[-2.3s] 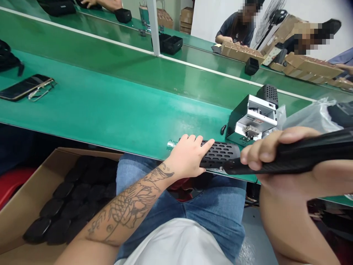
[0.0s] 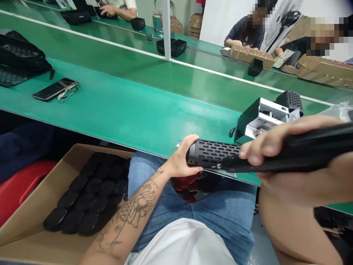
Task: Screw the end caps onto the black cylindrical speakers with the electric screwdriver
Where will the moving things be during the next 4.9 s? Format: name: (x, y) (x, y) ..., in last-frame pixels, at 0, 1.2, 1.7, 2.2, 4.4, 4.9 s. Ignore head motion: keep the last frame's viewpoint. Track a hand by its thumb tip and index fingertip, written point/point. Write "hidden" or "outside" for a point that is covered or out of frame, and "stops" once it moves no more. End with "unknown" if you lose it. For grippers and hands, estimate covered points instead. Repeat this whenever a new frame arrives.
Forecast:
black perforated cylindrical speaker: (218, 156) (205, 155) (216, 159) (184, 120) (214, 79) (214, 79)
black corded electric screwdriver: (309, 149) (225, 145) (284, 135) (318, 129) hidden hidden
left hand: (200, 168)/(198, 138) (202, 171)/(199, 138) (192, 171)/(200, 149) (162, 143)/(155, 123) (219, 143)/(218, 145) (211, 129)/(212, 128)
right hand: outside/(298, 140) (204, 163)/(203, 145) unknown

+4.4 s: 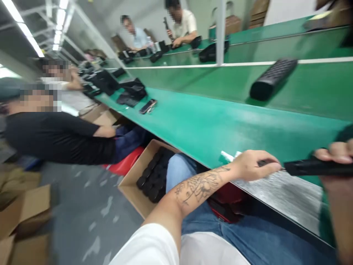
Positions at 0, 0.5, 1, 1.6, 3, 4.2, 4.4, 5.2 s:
black corded electric screwdriver: hidden hidden (290, 162) (273, 155) (266, 160) (265, 158) (264, 158) (267, 159)
left hand: (277, 167)/(277, 168) (266, 144)/(267, 142) (262, 145)/(262, 144) (261, 134)/(262, 132) (254, 143)/(257, 142) stops

